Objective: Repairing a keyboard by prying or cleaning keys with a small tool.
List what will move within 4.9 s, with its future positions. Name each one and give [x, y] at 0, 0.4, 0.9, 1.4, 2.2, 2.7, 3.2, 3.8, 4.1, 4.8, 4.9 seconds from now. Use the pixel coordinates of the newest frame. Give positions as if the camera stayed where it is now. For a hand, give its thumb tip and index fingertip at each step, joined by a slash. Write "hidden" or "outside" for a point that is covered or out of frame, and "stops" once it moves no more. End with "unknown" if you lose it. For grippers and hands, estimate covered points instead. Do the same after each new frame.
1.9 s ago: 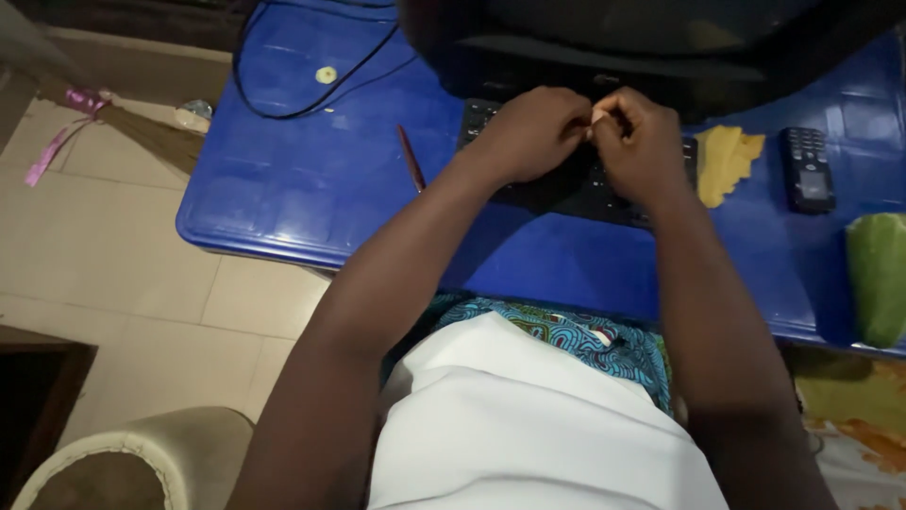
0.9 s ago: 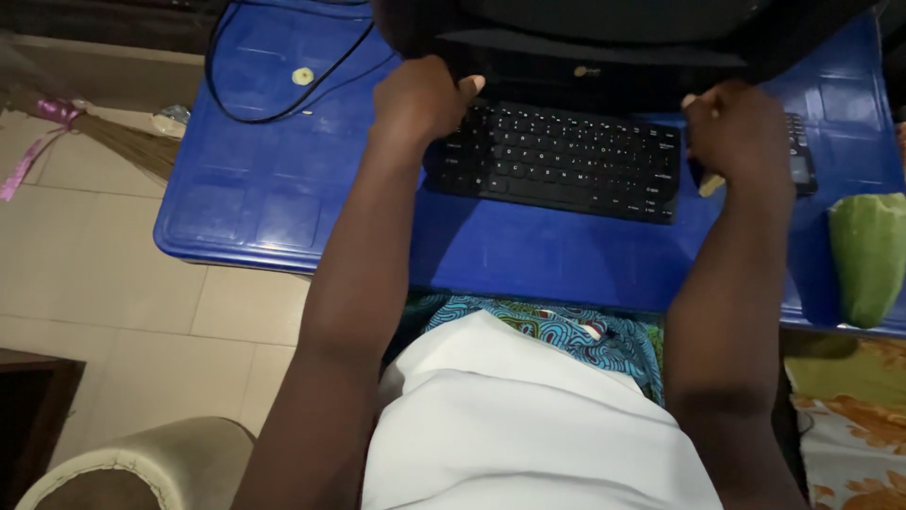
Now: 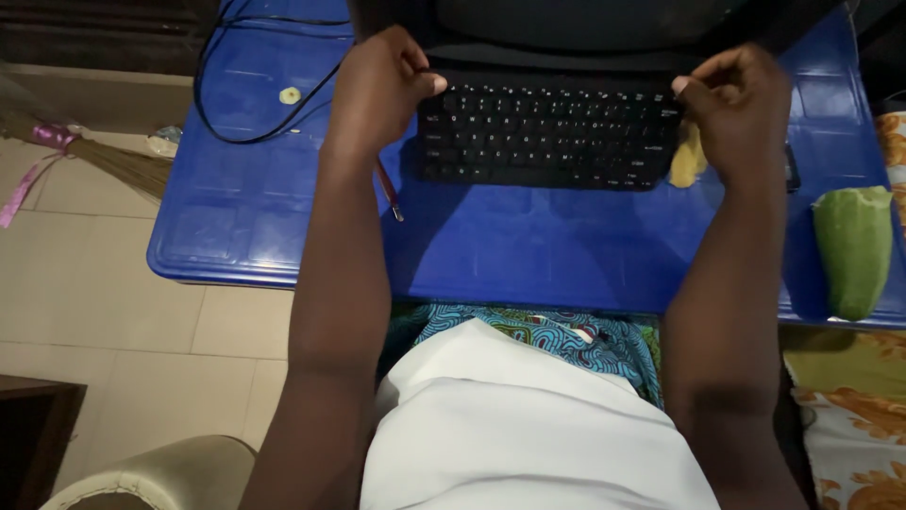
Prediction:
black compact keyboard: [546, 132] [547, 121] [528, 127] [549, 114] [549, 120] [551, 126] [547, 123] [543, 128] stops
thin maroon-handled brush: [385, 183] [385, 183] [385, 183] [370, 174] [581, 55] [796, 49] [743, 52] [707, 65] [685, 73] [724, 82] [712, 86]
left hand: [440, 86]/[419, 68] [438, 66]/[417, 58] [404, 19]/[397, 29] [431, 60]/[409, 75] [443, 71]/[418, 69] [443, 51]/[417, 82] [449, 55]/[429, 72] [449, 62]/[424, 87] [449, 61]/[424, 100] [451, 64]/[420, 100] [451, 61]/[424, 92]
right hand: [680, 88]/[701, 83] [685, 79]/[701, 80] [562, 102]/[568, 105] [398, 195]/[403, 190] [588, 71]/[567, 84] [768, 35]/[727, 54] [712, 43]/[712, 60] [680, 57]/[677, 66] [658, 66]/[655, 71] [694, 66]/[692, 73] [687, 69]/[683, 81]

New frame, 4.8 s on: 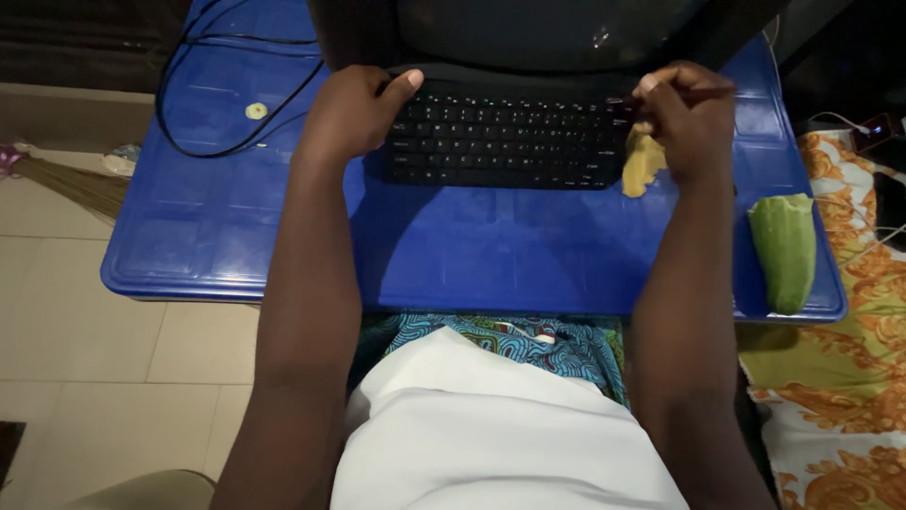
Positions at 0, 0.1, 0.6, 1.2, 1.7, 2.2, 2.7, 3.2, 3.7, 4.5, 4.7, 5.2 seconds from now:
thin maroon-handled brush: [671, 96] [660, 100] [663, 99] [648, 104] [645, 112] [648, 107] [644, 107] [644, 106] [648, 105] stops
left hand: [417, 77]/[387, 112] [417, 74]/[391, 104] [416, 74]/[392, 92] [417, 74]/[392, 92] [416, 73]/[390, 100] [415, 75]/[394, 90] [414, 74]/[394, 87] [414, 74]/[392, 85] [414, 75]/[392, 97] [413, 74]/[394, 87] stops
right hand: [644, 82]/[642, 89] [638, 85]/[634, 96] [654, 66]/[637, 102] [634, 73]/[620, 106] [625, 81]/[617, 111] [630, 75]/[618, 107] [624, 78]/[614, 107] [624, 75]/[613, 105] [630, 73]/[620, 106] stops

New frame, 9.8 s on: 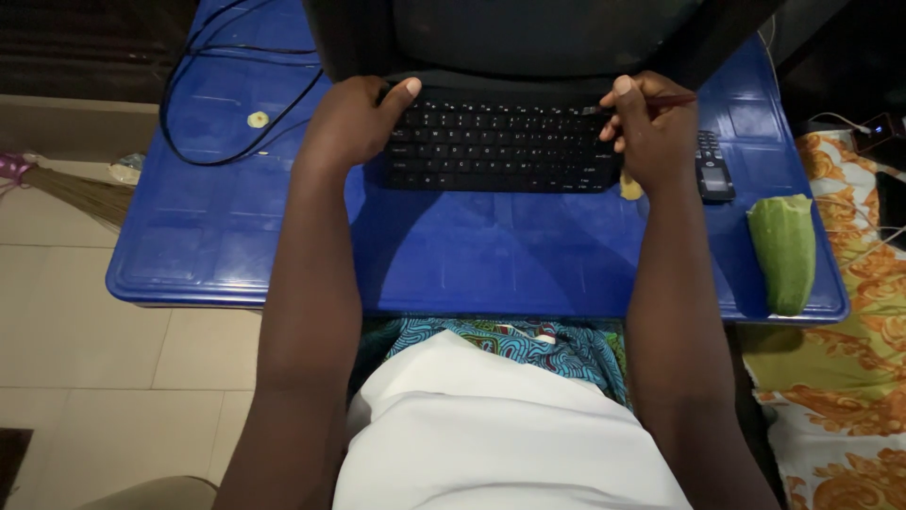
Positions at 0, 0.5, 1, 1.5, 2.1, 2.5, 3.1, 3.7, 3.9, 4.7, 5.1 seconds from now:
thin maroon-handled brush: [640, 103] [631, 101] [632, 104] [633, 97] [633, 96] [636, 96] [632, 97] [619, 101] [630, 98] [637, 96] [626, 97]
right hand: [619, 76]/[609, 106] [606, 87]/[614, 93] [601, 101]/[610, 103] [605, 95]/[614, 104] [608, 89]/[611, 97] [614, 88]/[615, 96] [613, 88]/[610, 98] [599, 92]/[596, 99] [608, 87]/[605, 97] [617, 83]/[617, 94] [611, 88]/[609, 96]

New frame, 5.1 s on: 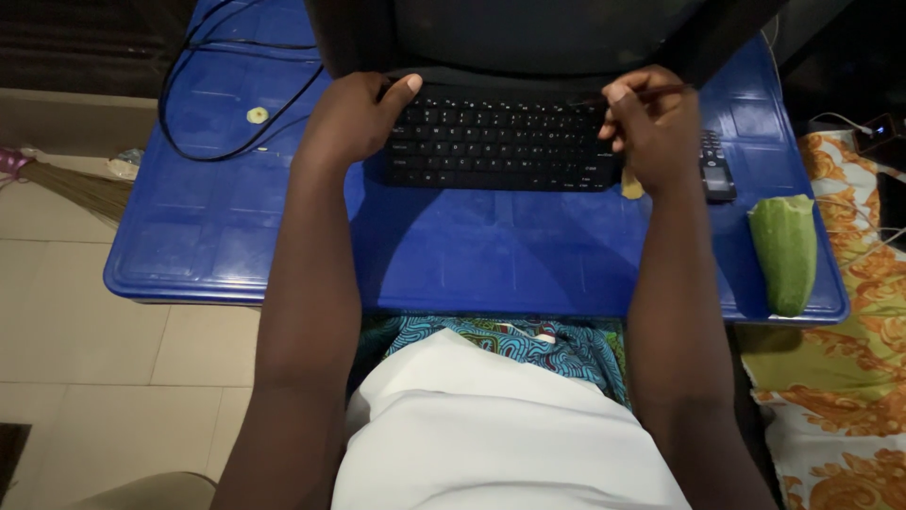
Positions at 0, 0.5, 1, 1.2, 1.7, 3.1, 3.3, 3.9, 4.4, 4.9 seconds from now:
thin maroon-handled brush: [630, 95] [627, 99] [624, 102] [626, 99] [615, 99] [606, 103] stops
right hand: [615, 85]/[613, 94] [606, 93]/[608, 94] [606, 92]/[606, 93] [607, 90]/[608, 92] [596, 84]/[599, 92] [589, 94]/[588, 96] [589, 89]/[590, 92] [579, 95]/[582, 102] [588, 87]/[588, 96] [587, 88]/[586, 95]

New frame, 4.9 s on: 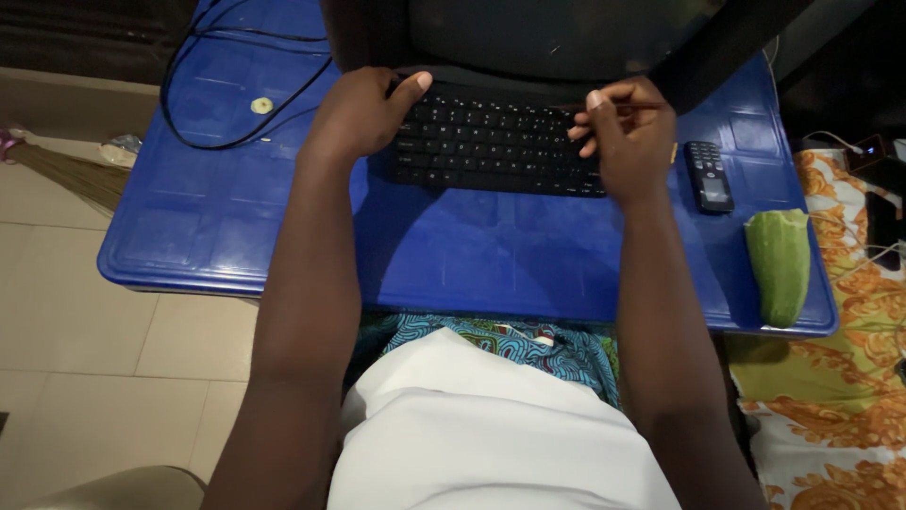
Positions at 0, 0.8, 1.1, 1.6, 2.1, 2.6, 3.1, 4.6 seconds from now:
thin maroon-handled brush: [613, 108] [594, 111] [605, 105] [589, 109] [592, 109] [591, 110] [592, 111] [609, 105]
right hand: [595, 93]/[593, 100] [575, 104]/[574, 103] [581, 101]/[576, 98] [571, 108]/[563, 103] [575, 106]/[566, 102] [573, 108]/[564, 103] [574, 110]/[567, 105] [588, 103]/[578, 99]

